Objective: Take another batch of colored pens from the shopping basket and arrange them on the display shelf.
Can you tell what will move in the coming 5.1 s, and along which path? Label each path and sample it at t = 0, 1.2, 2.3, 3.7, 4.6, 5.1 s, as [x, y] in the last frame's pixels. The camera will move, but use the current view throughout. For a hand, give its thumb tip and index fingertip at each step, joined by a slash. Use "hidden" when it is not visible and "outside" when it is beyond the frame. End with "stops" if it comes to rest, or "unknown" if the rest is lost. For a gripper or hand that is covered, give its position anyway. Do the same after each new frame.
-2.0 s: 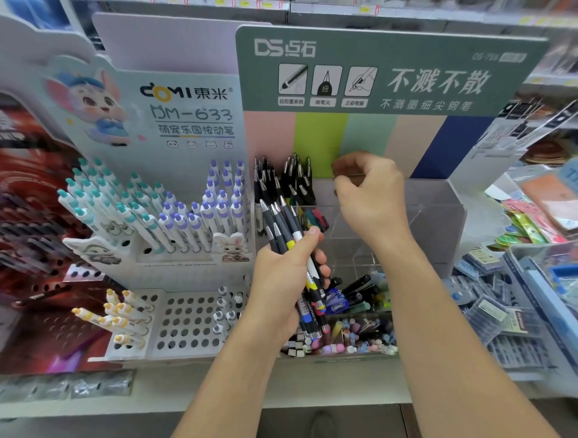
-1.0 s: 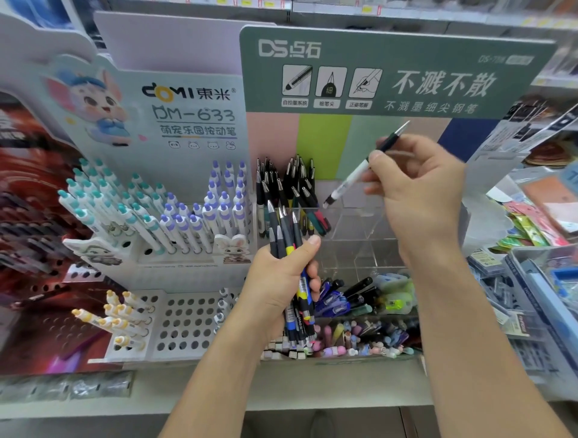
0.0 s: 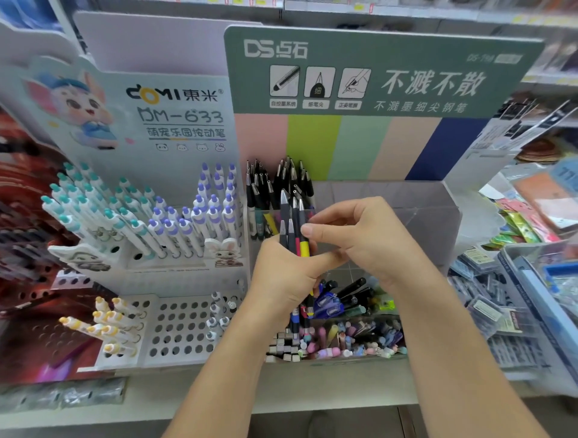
first bunch of colored pens: [297, 257] [280, 270] [290, 256] [296, 259] [282, 261] [306, 263]
yellow pen with black grip: [304, 246] [316, 197] [315, 197] hidden hidden hidden
blue pen with black grip: hidden [288, 262] [349, 198] hidden hidden hidden
pink pen with black grip: hidden hidden hidden [317, 248] [321, 196] [322, 194]
pink pen with black grip: hidden hidden hidden hidden [294, 277] [318, 282]
left hand: [342, 252]/[321, 254] [293, 235]/[298, 250] [303, 219]/[320, 235] [316, 219]/[329, 248] [291, 218]/[296, 236] [319, 227]/[327, 245]
right hand: [299, 227]/[306, 228] [318, 190]/[314, 182] [372, 164]/[364, 170] [320, 217]/[310, 227] [319, 179]/[319, 174] [320, 202]/[319, 224]

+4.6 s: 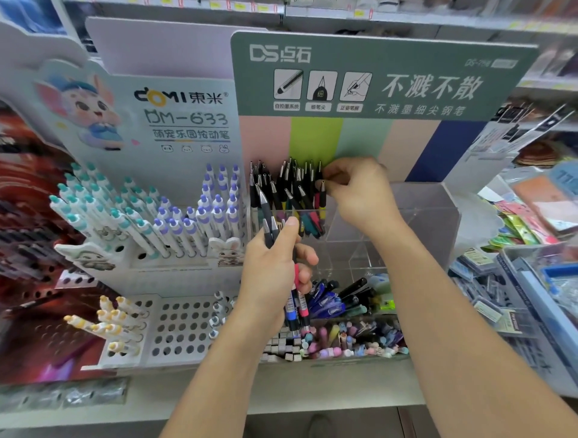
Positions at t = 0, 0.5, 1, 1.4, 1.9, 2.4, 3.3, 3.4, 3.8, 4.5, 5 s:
first bunch of colored pens: [284, 260] [308, 262] [308, 265] [298, 272] [284, 273] [292, 263] [282, 265] [279, 262] [286, 265] [300, 263] [295, 272]
pink pen with black grip: [297, 275] [320, 280] [315, 274] [332, 263] [326, 203] [330, 195] hidden hidden hidden hidden hidden
blue pen with black grip: [286, 289] [307, 293] [303, 292] [297, 299] [285, 291] [298, 290] [333, 189] [331, 189] [320, 204] hidden hidden
white pen with black grip: hidden hidden hidden hidden hidden hidden hidden [278, 251] [287, 251] [305, 250] [388, 165]
left hand: [294, 218]/[299, 236] [321, 227]/[329, 244] [332, 236]/[335, 243] [322, 229]/[330, 250] [294, 224]/[300, 247] [308, 218]/[313, 242] [281, 215]/[290, 247] [271, 217]/[292, 249] [281, 211]/[298, 242] [314, 223]/[329, 245] [293, 214]/[296, 242]
right hand: [321, 180]/[321, 175] [322, 202]/[321, 223] [318, 222]/[317, 235] [338, 197]/[332, 216] [329, 162]/[327, 164] [311, 207]/[316, 213] [349, 163]/[345, 158] [343, 162]/[335, 165] [309, 184]/[318, 180] [310, 189]/[315, 204] [404, 138]/[397, 142]

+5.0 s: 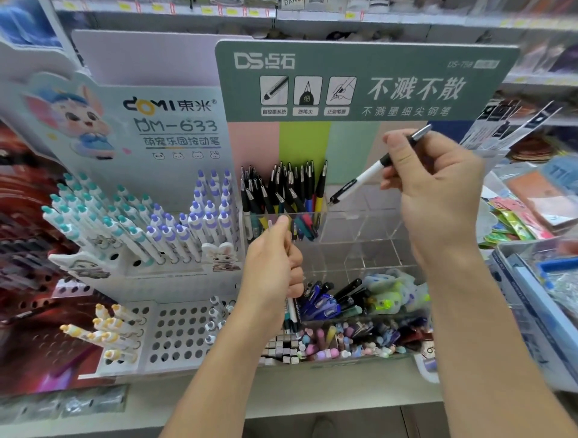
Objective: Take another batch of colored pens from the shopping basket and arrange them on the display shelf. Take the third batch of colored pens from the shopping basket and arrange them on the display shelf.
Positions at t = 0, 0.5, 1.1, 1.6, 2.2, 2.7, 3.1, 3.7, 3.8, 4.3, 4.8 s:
first bunch of colored pens: [287, 275] [281, 272] [279, 268] [281, 271] [305, 271] hidden hidden hidden hidden hidden hidden
white pen with black grip: [376, 167] [314, 204] hidden hidden hidden hidden hidden hidden hidden hidden hidden
white pen with black grip: hidden [289, 287] hidden hidden [312, 262] [333, 183] [314, 208] [311, 206] [311, 206] [311, 206] hidden
teal pen with black grip: hidden [279, 283] [280, 277] [282, 278] [303, 276] [268, 260] [273, 241] [350, 199] [371, 174] [316, 205] [331, 223]
left hand: [284, 218]/[288, 246] [274, 226]/[287, 230] [274, 223]/[282, 213] [277, 223]/[287, 219] [304, 217]/[322, 219] [257, 220]/[282, 234] [263, 212]/[289, 210] [331, 228]/[300, 198] [315, 223]/[285, 199] [303, 232]/[279, 212] [407, 250]/[407, 247]
right hand: [390, 141]/[384, 144] [309, 181]/[315, 173] [271, 202]/[291, 190] [298, 189]/[314, 188] [315, 228]/[305, 234] [347, 148]/[345, 149] [318, 182]/[318, 178] [375, 168]/[376, 166] [394, 142]/[398, 140] [311, 193]/[319, 187] [422, 248]/[430, 242]

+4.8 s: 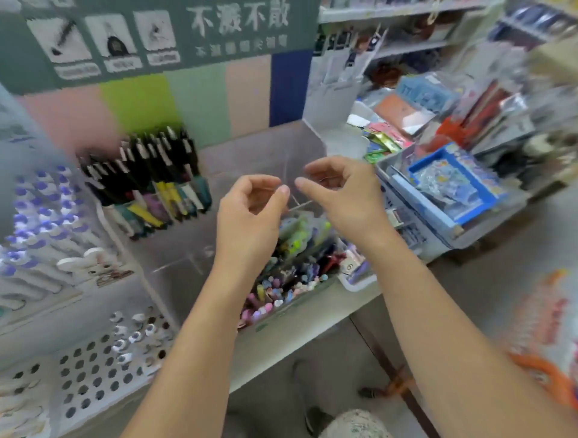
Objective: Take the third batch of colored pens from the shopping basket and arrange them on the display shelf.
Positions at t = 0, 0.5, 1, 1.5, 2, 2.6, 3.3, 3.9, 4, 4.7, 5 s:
left hand: [283, 186]/[281, 183] outside outside outside outside outside outside outside outside outside outside
right hand: [298, 180]/[304, 172] outside outside outside [568, 307]/outside outside outside outside outside outside outside

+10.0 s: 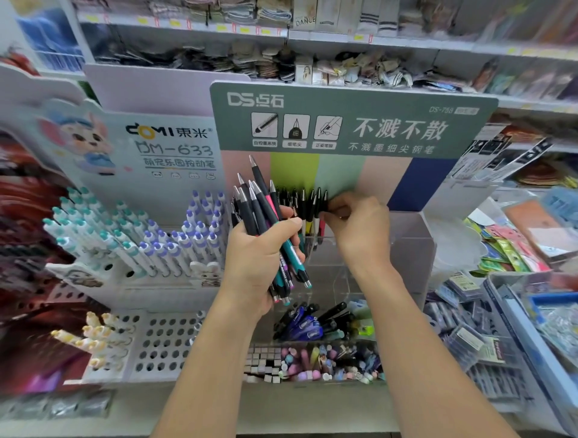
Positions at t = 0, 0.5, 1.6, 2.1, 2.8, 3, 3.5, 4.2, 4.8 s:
second bunch of colored pens: [271, 233] [280, 229] [289, 231] [280, 231] [317, 245] [296, 238] [283, 237] [317, 247] [281, 227]
teal pen with black grip: [288, 246] [304, 245] [360, 191] [329, 224] stops
pink pen with black grip: [268, 200] [278, 195] [294, 198] [288, 201] [343, 217] [399, 194] [337, 221] stops
purple pen with black grip: hidden hidden [303, 247] [293, 248] [328, 255] [308, 248] [295, 246] [327, 256] [368, 201]
left hand: [298, 222]/[294, 215] [311, 207]/[300, 210] [309, 208]/[309, 216] [307, 213]/[305, 221] [348, 225]/[348, 230] [319, 209]/[319, 223] [306, 206]/[298, 225] [347, 230]/[347, 238] [303, 199]/[299, 224]
right hand: [323, 214]/[325, 210] [324, 207]/[322, 211] [356, 200]/[352, 192] [332, 217]/[332, 213] [347, 201]/[340, 212] [412, 174]/[406, 179] [340, 207]/[341, 208] [341, 211]/[332, 214] [390, 170]/[382, 171]

